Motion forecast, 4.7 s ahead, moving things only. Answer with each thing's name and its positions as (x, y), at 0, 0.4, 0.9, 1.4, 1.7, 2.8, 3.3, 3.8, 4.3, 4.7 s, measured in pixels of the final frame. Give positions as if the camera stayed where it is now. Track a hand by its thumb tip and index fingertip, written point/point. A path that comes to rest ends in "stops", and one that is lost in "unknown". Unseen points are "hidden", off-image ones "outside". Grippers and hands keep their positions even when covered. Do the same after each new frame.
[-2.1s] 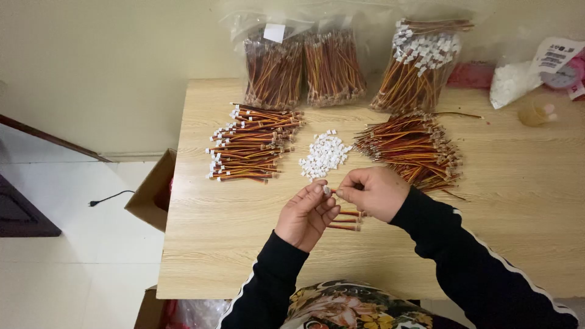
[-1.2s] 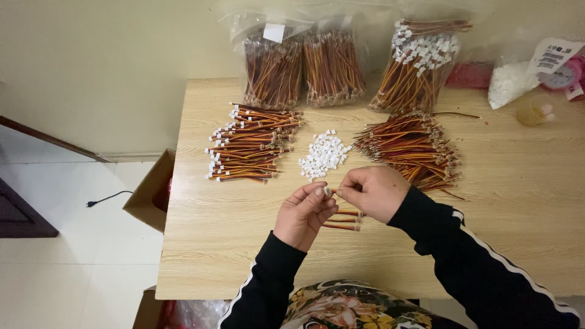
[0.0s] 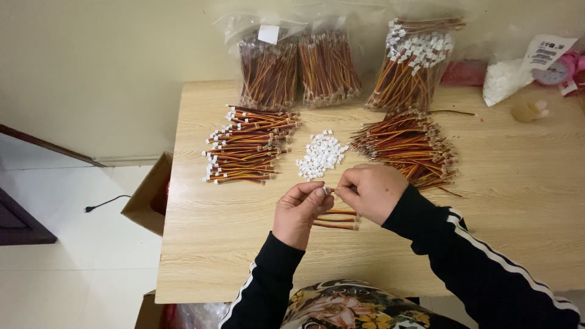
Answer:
left hand: (320, 191)/(322, 184) (323, 193)/(323, 186) (325, 194)/(324, 187) (324, 194)/(325, 187) (328, 196)/(328, 188) (326, 192)/(326, 184) (323, 191)/(326, 183) (329, 193)/(331, 186) stops

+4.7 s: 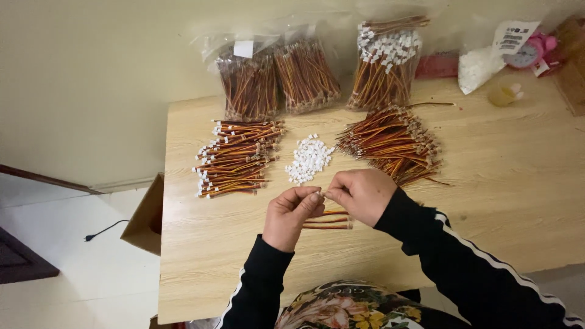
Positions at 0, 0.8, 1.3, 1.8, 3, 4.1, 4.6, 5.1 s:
red, orange and brown wire lead: (324, 195) (322, 191) (324, 190) (325, 190) (326, 191) (323, 191) (327, 210) (333, 213)
left hand: (317, 195)/(318, 190) (312, 190)/(314, 183) (314, 191)/(314, 183) (317, 191)/(318, 185) (318, 191)/(318, 184) (315, 196)/(316, 191) (292, 218)/(286, 214) (297, 219)/(294, 210)
right hand: (330, 195)/(335, 197) (326, 190)/(330, 191) (327, 189)/(334, 192) (328, 189)/(337, 191) (330, 196)/(332, 192) (323, 194)/(328, 197) (399, 127)/(394, 124) (390, 135)/(395, 129)

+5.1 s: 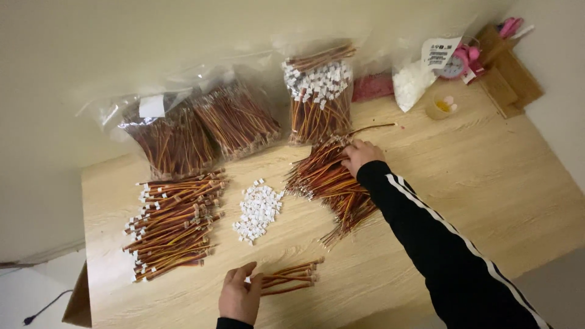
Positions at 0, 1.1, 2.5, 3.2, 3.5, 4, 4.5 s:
red, orange and brown wire lead: hidden (344, 162) (297, 268) (307, 253) (306, 246) (284, 280) (280, 274)
left hand: (259, 276)/(255, 264) (271, 267)/(263, 249) (301, 273)/(302, 259) (280, 275)/(284, 275) (268, 279)/(273, 279) (275, 287)/(279, 287) (273, 280)/(275, 279)
right hand: (342, 162)/(346, 154) (353, 170)/(347, 160) (294, 271)/(295, 270) (339, 224)/(336, 234) (345, 213)/(345, 213) (288, 275)/(293, 270) (285, 272)/(288, 270)

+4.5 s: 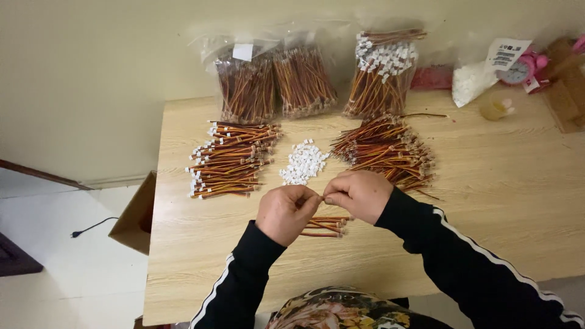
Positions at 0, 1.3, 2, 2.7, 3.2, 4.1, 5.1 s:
red, orange and brown wire lead: (323, 198) (323, 198) (324, 191) (326, 195) (338, 209) (318, 193) (316, 197)
small white plastic connector: hidden hidden hidden hidden (286, 191) (305, 192) (309, 197)
left hand: (317, 200)/(317, 201) (318, 199)/(318, 195) (308, 197)/(311, 179) (296, 208)/(294, 189) (296, 195)/(286, 192) (298, 189)/(306, 181) (304, 199)/(307, 190)
right hand: (327, 198)/(329, 199) (329, 197)/(332, 202) (332, 192)/(332, 197) (334, 193)/(334, 197) (342, 209)/(340, 213) (324, 195)/(326, 199) (321, 196)/(327, 199)

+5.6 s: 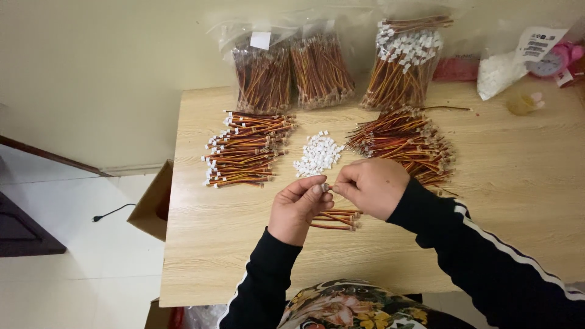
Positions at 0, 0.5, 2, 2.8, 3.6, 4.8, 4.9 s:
red, orange and brown wire lead: (331, 187) (332, 187) (333, 185) (332, 184) (352, 190) (337, 177) (338, 177)
small white plastic connector: (324, 187) (326, 186) (325, 184) (326, 183) (346, 188) (331, 176) (332, 176)
left hand: (319, 188)/(324, 179) (320, 189)/(323, 178) (322, 188)/(321, 178) (320, 185)/(323, 177) (341, 192)/(342, 181) (324, 179)/(326, 169) (324, 178)/(326, 169)
right hand: (336, 188)/(345, 190) (338, 187)/(341, 189) (339, 186)/(349, 189) (337, 184)/(342, 185) (357, 194)/(364, 196) (341, 177)/(347, 181) (341, 177)/(348, 181)

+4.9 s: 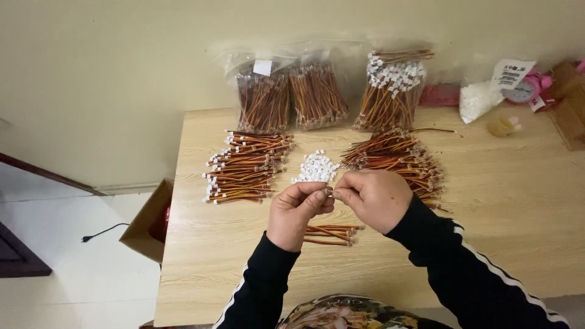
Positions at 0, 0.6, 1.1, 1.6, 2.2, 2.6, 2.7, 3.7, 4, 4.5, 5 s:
red, orange and brown wire lead: (334, 193) (332, 192) (331, 196) (334, 199) (332, 201) (332, 203) (331, 202) (325, 202) (327, 202) (321, 224) (329, 231)
left hand: (321, 194)/(323, 186) (319, 194)/(322, 187) (318, 197)/(321, 188) (320, 199)/(325, 192) (321, 203)/(324, 194) (321, 202)/(323, 194) (320, 202)/(322, 192) (314, 201)/(316, 192) (316, 202)/(319, 194) (313, 226)/(315, 220) (298, 229)/(300, 228)
right hand: (337, 192)/(344, 196) (339, 191)/(350, 195) (339, 195)/(348, 198) (337, 200)/(350, 203) (338, 201)/(349, 204) (335, 203)/(345, 208) (334, 204)/(342, 207) (328, 202)/(334, 208) (330, 203)/(334, 207) (321, 222)/(326, 227) (386, 157)/(390, 154)

